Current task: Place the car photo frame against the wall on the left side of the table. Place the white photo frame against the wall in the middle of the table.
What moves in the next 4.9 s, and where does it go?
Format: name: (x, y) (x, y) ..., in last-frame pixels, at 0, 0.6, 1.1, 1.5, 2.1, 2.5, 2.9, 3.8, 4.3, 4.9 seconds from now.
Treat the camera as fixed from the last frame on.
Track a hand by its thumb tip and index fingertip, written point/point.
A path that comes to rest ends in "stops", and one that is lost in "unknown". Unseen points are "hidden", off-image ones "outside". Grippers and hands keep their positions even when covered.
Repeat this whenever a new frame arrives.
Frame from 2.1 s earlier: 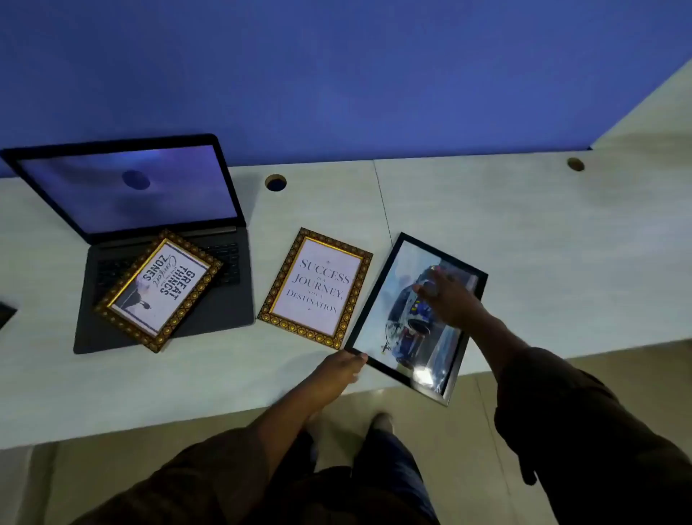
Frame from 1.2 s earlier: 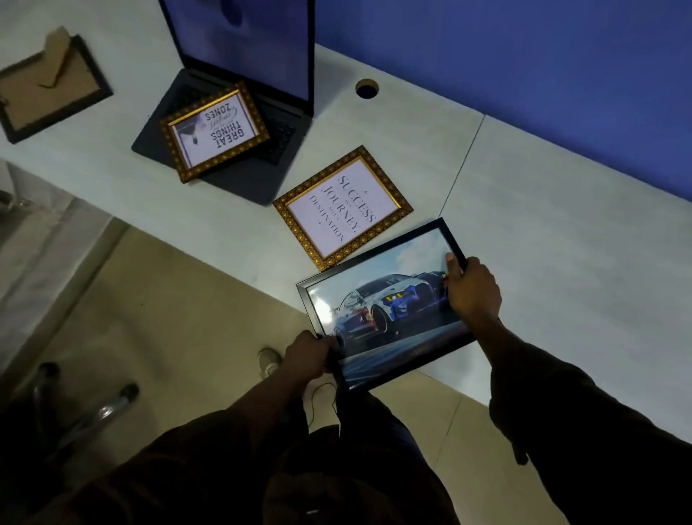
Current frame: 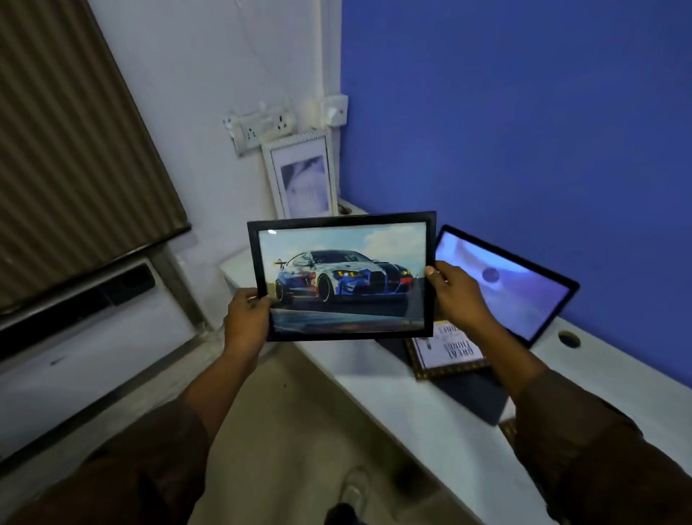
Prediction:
black-framed car photo: (344, 277) (352, 191) (410, 219) (422, 246) (420, 255) (421, 253) (424, 251) (443, 240) stops
white "Small Steps" photo frame: (303, 181) (303, 181) (303, 181) (303, 181) (303, 181) (303, 181) (303, 181) (303, 181) (304, 187) (317, 185)
left hand: (271, 296)/(267, 292) (297, 173)/(292, 166) (349, 172)/(350, 173) (369, 188)/(366, 189) (377, 196)/(373, 198) (378, 199)/(373, 195) (375, 198)/(368, 193) (280, 193)/(270, 193) (279, 199)/(277, 201) (281, 195)/(287, 188)
right hand: (429, 266)/(428, 282) (410, 161)/(415, 160) (426, 179)/(444, 185) (432, 208)/(447, 212) (434, 216)/(450, 226) (435, 210)/(448, 218) (444, 199)/(464, 206) (336, 178)/(348, 170) (327, 176)/(336, 163) (336, 177)/(340, 168)

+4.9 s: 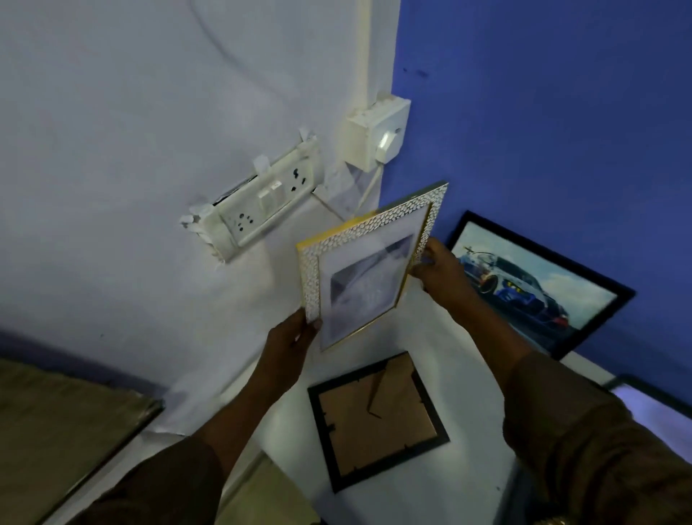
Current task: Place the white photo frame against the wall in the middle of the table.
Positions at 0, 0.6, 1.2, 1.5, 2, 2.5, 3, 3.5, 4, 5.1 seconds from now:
white "Small Steps" photo frame: (368, 271) (539, 405) outside outside hidden hidden outside outside outside outside
left hand: (316, 324)/(325, 308) (435, 363)/(442, 371) (541, 404)/(526, 386) (564, 506)/(557, 489) outside outside outside outside outside outside
right hand: (407, 269)/(409, 245) outside unknown

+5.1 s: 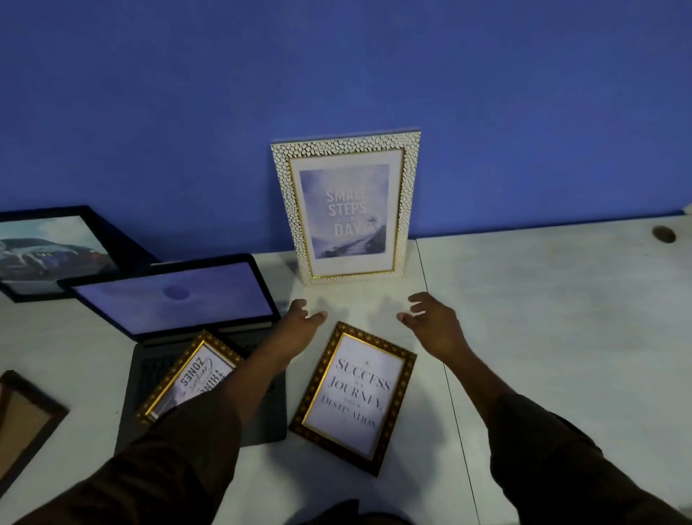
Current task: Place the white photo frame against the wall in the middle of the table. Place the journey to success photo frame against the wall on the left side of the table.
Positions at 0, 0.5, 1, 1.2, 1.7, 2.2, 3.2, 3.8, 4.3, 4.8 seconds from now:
gold "Success is a Journey" photo frame: (355, 396) (360, 394) (352, 408) (350, 419) (329, 415) (192, 447) outside outside outside outside
left hand: (326, 312)/(308, 304) (323, 398)/(315, 392) (312, 408)/(314, 409) (305, 420)/(315, 418) (273, 448)/(278, 450) outside outside outside outside outside
right hand: (397, 317)/(407, 305) (388, 423)/(397, 415) (386, 420)/(384, 433) (391, 436)/(386, 441) (375, 428)/(377, 432) (234, 454)/(241, 449) outside outside outside outside

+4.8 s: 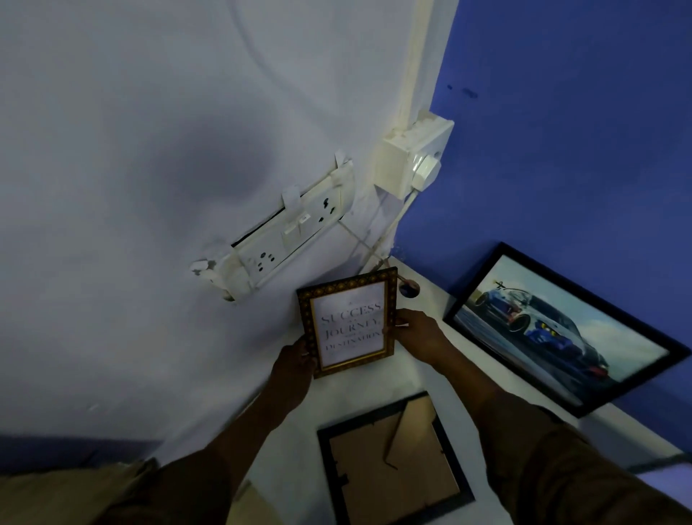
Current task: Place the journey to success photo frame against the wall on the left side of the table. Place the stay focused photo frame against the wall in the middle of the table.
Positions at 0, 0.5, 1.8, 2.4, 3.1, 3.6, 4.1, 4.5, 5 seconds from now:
gold "Success is a Journey" photo frame: (350, 323) (350, 314) (342, 307) stops
dark "Stay Focused" photo frame: (394, 465) (394, 465) (391, 481) (418, 445) (538, 507) outside outside outside outside
left hand: (310, 361)/(314, 341) (316, 348)/(314, 338) (347, 477)/(348, 486) (333, 441)/(342, 437) (490, 489)/(492, 483) outside outside outside outside
right hand: (386, 329)/(388, 322) (380, 322)/(395, 299) (441, 461)/(451, 471) (492, 429)/(474, 442) outside outside outside outside outside

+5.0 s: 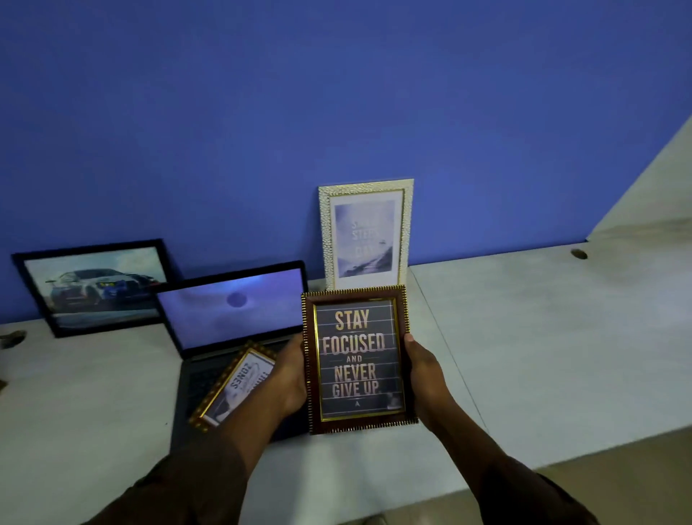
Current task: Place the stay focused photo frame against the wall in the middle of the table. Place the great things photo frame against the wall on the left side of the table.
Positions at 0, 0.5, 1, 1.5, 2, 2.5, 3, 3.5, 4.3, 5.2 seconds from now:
dark "Stay Focused" photo frame: (358, 358) (395, 332) (389, 321) stops
gold "Great Things" photo frame: (238, 390) (238, 390) (238, 390) (238, 390) (238, 390) (238, 390) (254, 392) (254, 395) (211, 397) (99, 453)
left hand: (314, 329)/(336, 347) (357, 310)/(377, 322) (355, 301)/(375, 309) (355, 300)/(376, 308) (342, 300)/(360, 313) (320, 340)/(342, 348) (241, 372)/(245, 376) (206, 380)/(212, 390) (147, 362)/(159, 370) outside/(17, 491)
right hand: (409, 336)/(386, 344) (445, 305)/(424, 310) (435, 297)/(415, 298) (434, 298)/(413, 300) (442, 312)/(430, 326) (406, 346)/(395, 366) (305, 372)/(307, 387) (264, 378)/(265, 377) (214, 352)/(210, 363) (141, 374)/(128, 395)

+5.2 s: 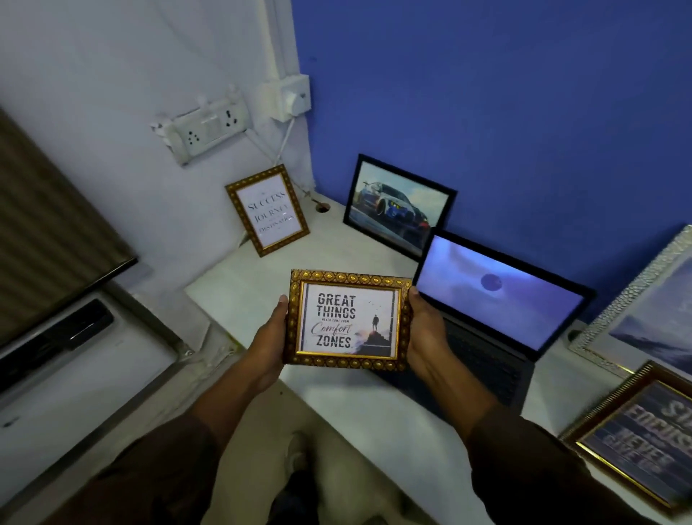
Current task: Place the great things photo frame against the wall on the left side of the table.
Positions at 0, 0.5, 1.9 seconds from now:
gold "Great Things" photo frame: (348, 319) (334, 297) (327, 282)
left hand: (285, 295)/(314, 307) (281, 253)/(315, 277) (282, 252)/(298, 258)
right hand: (409, 292)/(389, 299) (385, 260)/(366, 269) (353, 233)/(342, 246)

